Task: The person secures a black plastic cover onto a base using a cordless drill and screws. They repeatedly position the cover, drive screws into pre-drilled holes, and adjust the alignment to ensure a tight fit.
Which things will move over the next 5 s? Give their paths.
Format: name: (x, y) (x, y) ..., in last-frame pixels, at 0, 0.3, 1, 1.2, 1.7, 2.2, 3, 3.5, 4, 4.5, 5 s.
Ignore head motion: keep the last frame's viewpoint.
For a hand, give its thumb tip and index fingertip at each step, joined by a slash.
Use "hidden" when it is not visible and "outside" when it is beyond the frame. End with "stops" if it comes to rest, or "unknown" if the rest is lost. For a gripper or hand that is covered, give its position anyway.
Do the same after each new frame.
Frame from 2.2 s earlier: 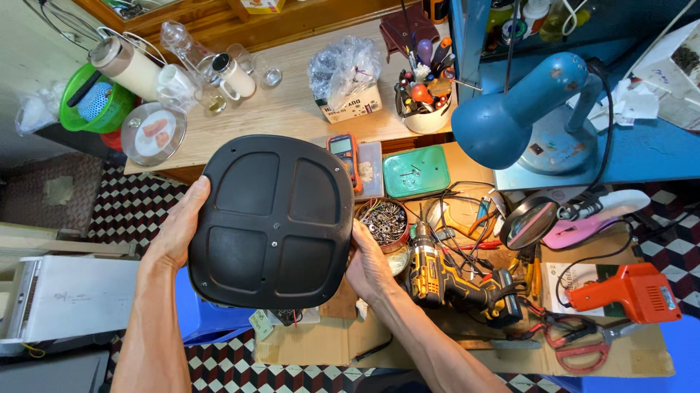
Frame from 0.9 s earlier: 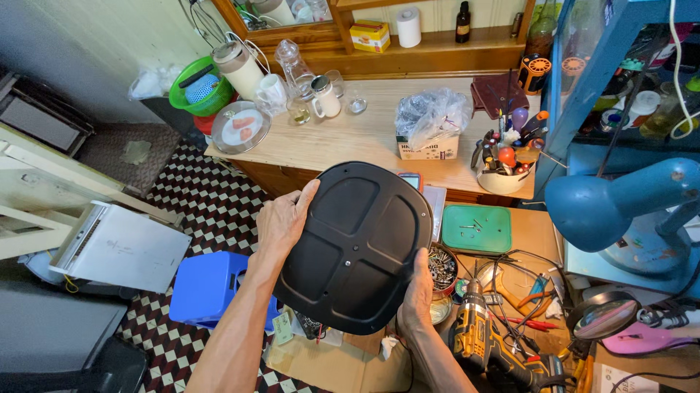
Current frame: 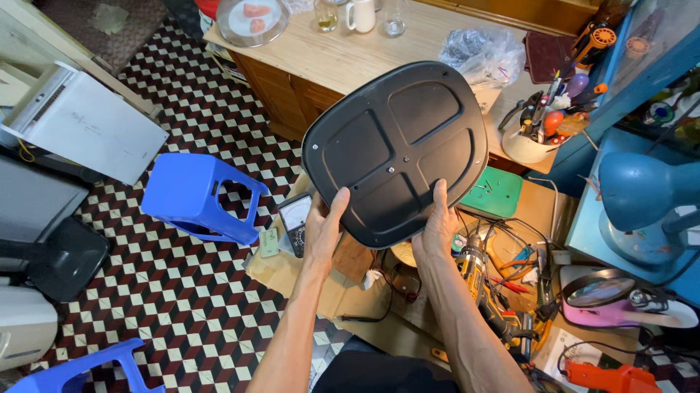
black plastic cover with base: (396, 153) (400, 151) (397, 142) (397, 142) (392, 152) (389, 151) (400, 164) (395, 164) (385, 164) (390, 182) (401, 177)
left hand: (347, 195)/(341, 185) (350, 181)/(347, 180) (363, 173)/(354, 169) (361, 172)/(349, 165) (361, 182)/(350, 172) (360, 183)/(349, 178) (372, 192)/(356, 178) (367, 190)/(355, 176) (361, 193)/(349, 178) (364, 209)/(352, 193) (378, 205)/(364, 186)
right hand: (444, 183)/(436, 179) (446, 180)/(436, 182) (444, 174)/(434, 173) (443, 169)/(436, 171) (439, 177)/(432, 187) (413, 176)/(448, 176) (415, 190)/(441, 195) (457, 192)/(453, 193) (469, 177)/(462, 171) (477, 154)/(469, 164) (490, 159)/(479, 169)

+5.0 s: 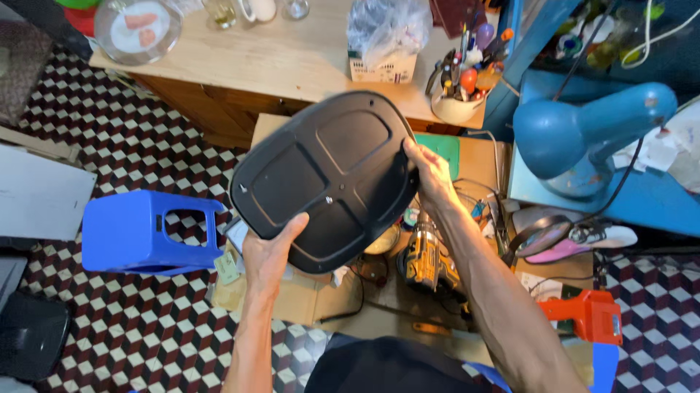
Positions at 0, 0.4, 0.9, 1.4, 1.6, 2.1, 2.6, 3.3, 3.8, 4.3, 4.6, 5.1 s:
black plastic cover with base: (325, 181) (304, 149) (299, 146) (301, 143) (297, 140) (292, 143) (277, 139) (283, 141) (290, 153) (308, 157) (313, 160) (339, 164)
small metal screw: hidden hidden hidden hidden hidden hidden hidden hidden (405, 213) (413, 212) (397, 219) (368, 232)
left hand: (303, 220)/(287, 201) (285, 189)/(267, 175) (281, 185)/(262, 171) (283, 183)/(263, 169) (283, 181)/(263, 166) (277, 180)/(260, 168) (260, 174)/(246, 162) (265, 181)/(245, 164) (272, 196)/(251, 178) (290, 201)/(266, 180) (299, 201)/(274, 184) (313, 197)/(301, 187)
right hand: (409, 142)/(402, 153) (454, 205)/(447, 202) (451, 281)/(448, 263) (450, 302)/(445, 266) (453, 293)/(445, 264) (374, 211)/(371, 208) (379, 212)/(379, 209) (391, 205)/(391, 202) (412, 219)/(420, 200) (415, 219)/(433, 197) (418, 220)/(422, 205) (391, 207)/(383, 211)

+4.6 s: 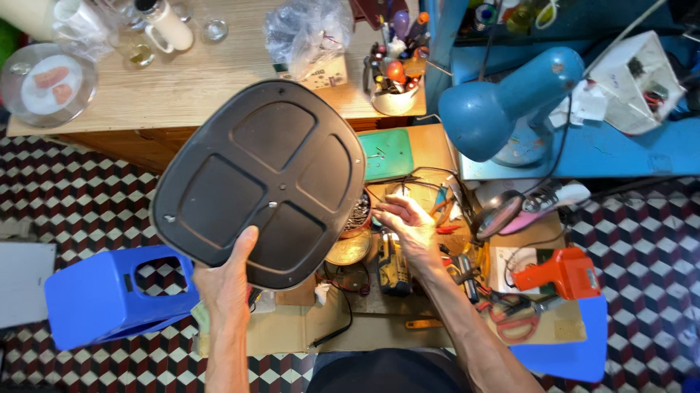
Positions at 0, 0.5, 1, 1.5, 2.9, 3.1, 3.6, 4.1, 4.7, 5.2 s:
black plastic cover with base: (260, 183) (286, 182) (265, 160) (248, 153) stops
yellow and black cordless drill: (396, 269) (396, 269) (396, 269) (396, 269) (396, 269) (396, 269) (396, 269) (409, 253) (456, 291) (443, 287)
small metal screw: (365, 220) (338, 240) (310, 261) (304, 249) (294, 241) (292, 241) (294, 241) (289, 242) (296, 239) (297, 240)
left hand: (254, 231)/(227, 218) (267, 223)/(255, 214) (254, 204)/(244, 197) (237, 198)/(222, 191) (241, 199)/(225, 193) (241, 199)/(223, 194) (238, 197)/(222, 192) (235, 197)/(220, 192) (241, 194)/(222, 188) (242, 196)/(223, 190)
right hand: (387, 214)/(389, 197) (353, 211)/(347, 216) (324, 262)/(320, 259) (314, 249)/(310, 245) (299, 241)/(302, 240) (296, 242)/(303, 241) (390, 237)/(380, 228) (417, 275)/(413, 232) (426, 313)/(429, 307) (410, 305)/(412, 292)

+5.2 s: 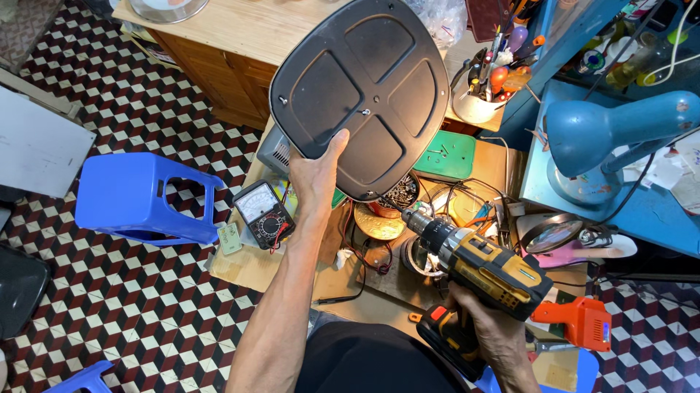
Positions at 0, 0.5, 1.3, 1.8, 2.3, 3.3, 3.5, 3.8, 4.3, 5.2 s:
black plastic cover with base: (360, 99) (361, 98) (361, 99) (365, 105) (369, 107) (373, 110) (374, 110) (374, 111) (375, 113) (388, 154)
yellow and black cordless drill: (488, 284) (490, 283) (489, 286) (488, 284) (492, 277) (492, 266) (492, 264) (489, 264) (486, 265) (526, 264)
left hand: (344, 135)/(320, 126) (345, 134)/(321, 127) (346, 135)/(320, 124) (350, 139)/(326, 133) (355, 139)/(329, 128) (360, 142)/(336, 134) (360, 142)/(335, 133) (360, 143)/(334, 135) (360, 145)/(333, 134) (368, 185)/(349, 168)
right hand: (456, 288)/(459, 278) (456, 287)/(457, 277) (455, 292)/(456, 287) (460, 292)/(467, 268) (460, 285)/(467, 261) (463, 273)/(466, 271) (459, 273)/(463, 271) (457, 273)/(461, 272) (452, 272)/(456, 269) (492, 265)/(491, 249)

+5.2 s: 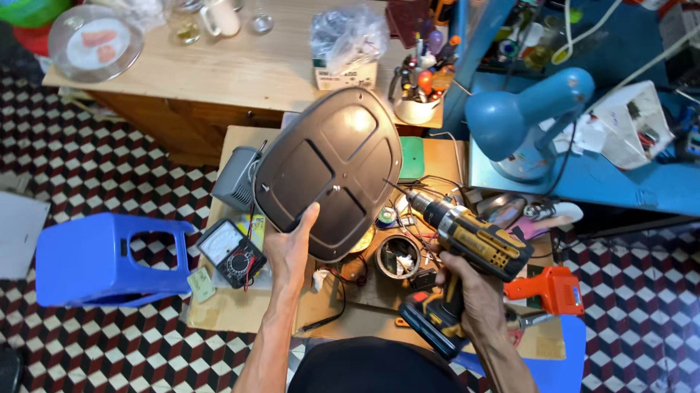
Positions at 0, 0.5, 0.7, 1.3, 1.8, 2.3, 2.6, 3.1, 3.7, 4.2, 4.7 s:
black plastic cover with base: (328, 175) (345, 191) (354, 192) (365, 199) (352, 197) (359, 205) (359, 205) (335, 216) (339, 216) stops
yellow and black cordless drill: (470, 251) (488, 272) (485, 274) (489, 282) (488, 312) (497, 317) (487, 286) (490, 281) (488, 281) stops
left hand: (314, 208)/(296, 195) (328, 226)/(309, 211) (333, 229)/(315, 215) (346, 230)/(324, 213) (335, 237)/(318, 222) (356, 298)/(356, 298) (421, 220)/(422, 212) (400, 199)/(401, 185) (404, 201)/(408, 185) (405, 199)/(419, 180) (406, 200)/(420, 179)
right hand: (444, 258)/(442, 242) (466, 274)/(466, 261) (466, 280)/(465, 268) (467, 289)/(466, 276) (470, 317)/(470, 303) (472, 318)/(473, 303) (469, 289)/(466, 280) (474, 283)/(471, 267) (469, 283)/(464, 268) stops

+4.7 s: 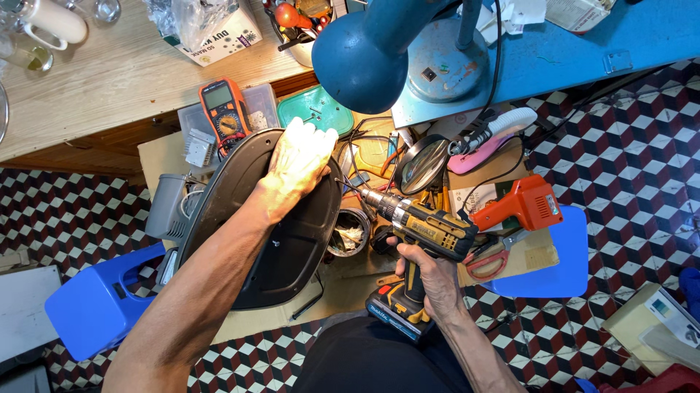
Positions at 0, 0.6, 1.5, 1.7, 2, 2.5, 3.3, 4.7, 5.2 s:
yellow and black cordless drill: (423, 238) (425, 234) (423, 234) (429, 229) (430, 230) (428, 232) (429, 234) (472, 248) (449, 210)
left hand: (326, 169)/(329, 141) (327, 167)/(331, 143) (317, 166)/(335, 141) (324, 169)/(333, 145) (326, 164)/(332, 157) (326, 168)/(340, 140) (325, 167)/(330, 157) (351, 159)/(351, 146) (353, 214)/(355, 205)
right hand: (402, 249)/(398, 232) (402, 243)/(396, 241) (399, 239)/(398, 233) (403, 234)/(402, 229) (407, 234)/(404, 227) (403, 236)/(402, 230) (409, 237)/(404, 233) (452, 249)/(447, 236) (434, 214)/(426, 210)

